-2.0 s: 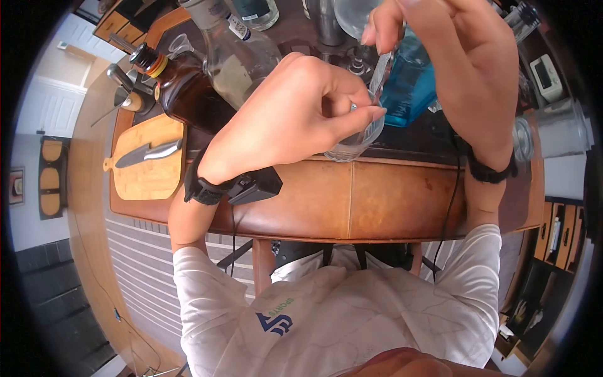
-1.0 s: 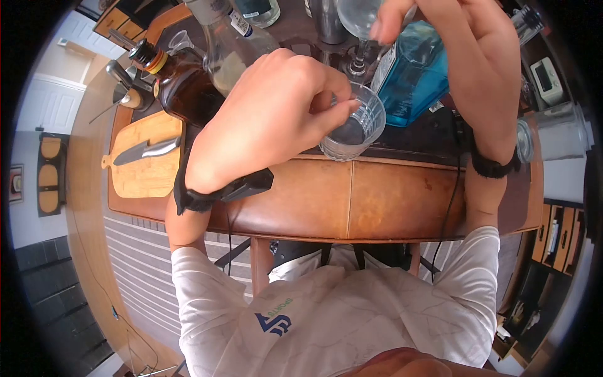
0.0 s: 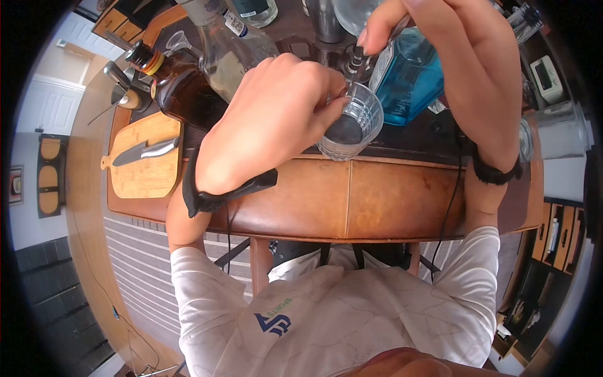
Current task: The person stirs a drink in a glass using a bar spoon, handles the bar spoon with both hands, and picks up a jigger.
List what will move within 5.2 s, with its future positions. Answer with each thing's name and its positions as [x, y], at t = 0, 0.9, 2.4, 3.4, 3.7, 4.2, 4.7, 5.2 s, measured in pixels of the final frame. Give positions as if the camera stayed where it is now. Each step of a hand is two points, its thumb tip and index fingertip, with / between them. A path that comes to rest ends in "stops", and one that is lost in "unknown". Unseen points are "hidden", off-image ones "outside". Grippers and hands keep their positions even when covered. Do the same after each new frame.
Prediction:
twisted metal bar spoon: [354, 68] [401, 92] [369, 70] [418, 106] [408, 94] [407, 93] [408, 97] [411, 92]
left hand: [340, 98]/[325, 94] [375, 116]/[365, 112] [342, 97]/[328, 92] [370, 130]/[348, 128] [369, 115]/[348, 110] [369, 115]/[350, 110] [369, 117]/[350, 113] [369, 114]/[356, 111]
right hand: outside [440, 12]/[391, 13] outside unknown

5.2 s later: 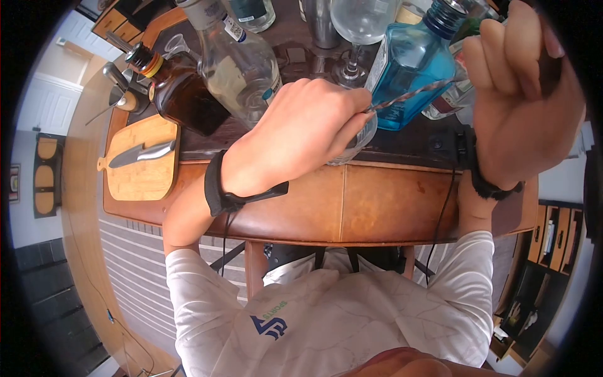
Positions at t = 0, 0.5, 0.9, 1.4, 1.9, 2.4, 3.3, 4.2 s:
twisted metal bar spoon: [403, 97] [409, 117] [410, 118] [398, 107] [395, 120] [402, 116] [394, 112] [402, 101]
left hand: [363, 119]/[351, 116] [372, 129]/[357, 124] [376, 132]/[365, 126] [359, 122]/[354, 114] [358, 139]/[346, 135] [370, 132]/[354, 126] [348, 129]/[333, 126] [368, 124]/[351, 118]

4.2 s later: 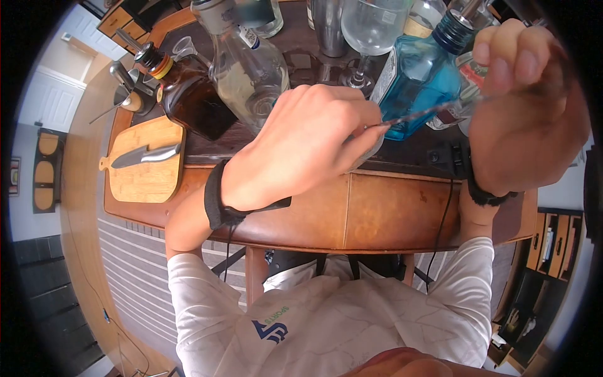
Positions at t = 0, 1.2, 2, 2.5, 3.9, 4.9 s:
twisted metal bar spoon: [413, 116] [426, 137] [413, 115] [425, 133] [428, 134] [413, 119]
left hand: [376, 135]/[361, 129] [377, 153]/[371, 145] [371, 134]/[363, 125] [377, 152]/[372, 143] [373, 154]/[366, 146] [364, 141]/[355, 134]

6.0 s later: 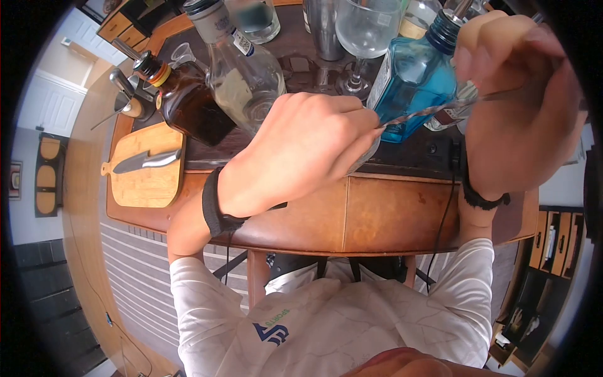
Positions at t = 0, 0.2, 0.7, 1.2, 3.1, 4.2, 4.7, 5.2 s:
twisted metal bar spoon: [407, 118] [408, 118] [427, 135] [408, 117] [406, 120] [420, 135] [420, 134] [424, 137]
left hand: [367, 136]/[356, 129] [367, 138]/[353, 133] [383, 157]/[367, 150] [371, 135]/[358, 129] [371, 139]/[355, 135] [375, 148]/[366, 145] stops

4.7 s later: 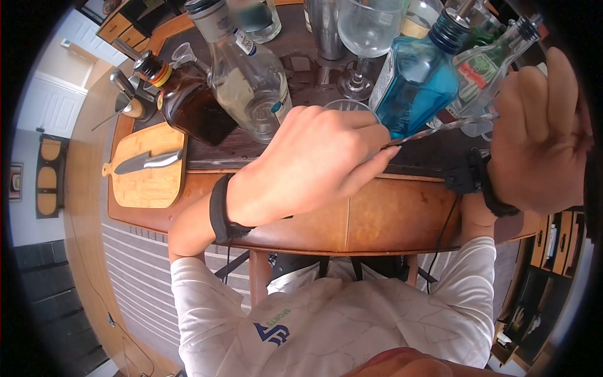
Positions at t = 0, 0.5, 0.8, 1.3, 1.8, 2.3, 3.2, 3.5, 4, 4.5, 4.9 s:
twisted metal bar spoon: [422, 134] [426, 137] [418, 131] [414, 124] [417, 131] [427, 142] [420, 131] [422, 132] [433, 145] [423, 133] [421, 131]
left hand: [381, 151]/[367, 146] [377, 152]/[369, 145] [377, 143]/[372, 132] [371, 137]/[369, 128] [372, 146]/[367, 139] [379, 157]/[377, 149] [378, 146]/[371, 136] [384, 154]/[370, 144] [390, 171]/[388, 152] [385, 163]/[384, 136] [384, 160]/[370, 144]

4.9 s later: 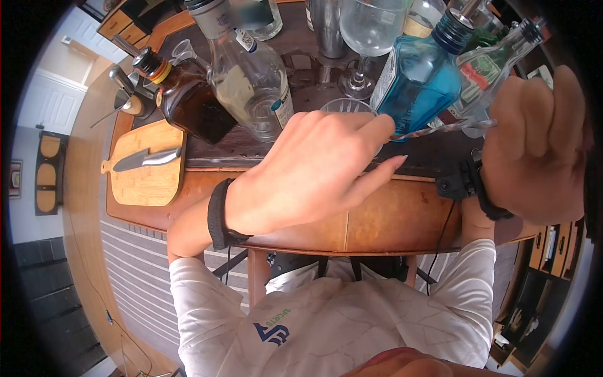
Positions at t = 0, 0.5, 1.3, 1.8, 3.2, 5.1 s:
twisted metal bar spoon: [424, 132] [435, 146] [426, 134] [426, 135] [423, 133] [395, 89]
left hand: [387, 161]/[372, 144] [399, 176]/[391, 153] [389, 161]/[382, 138] [391, 157]/[372, 146] [388, 154]/[373, 142] [362, 118]/[352, 113]

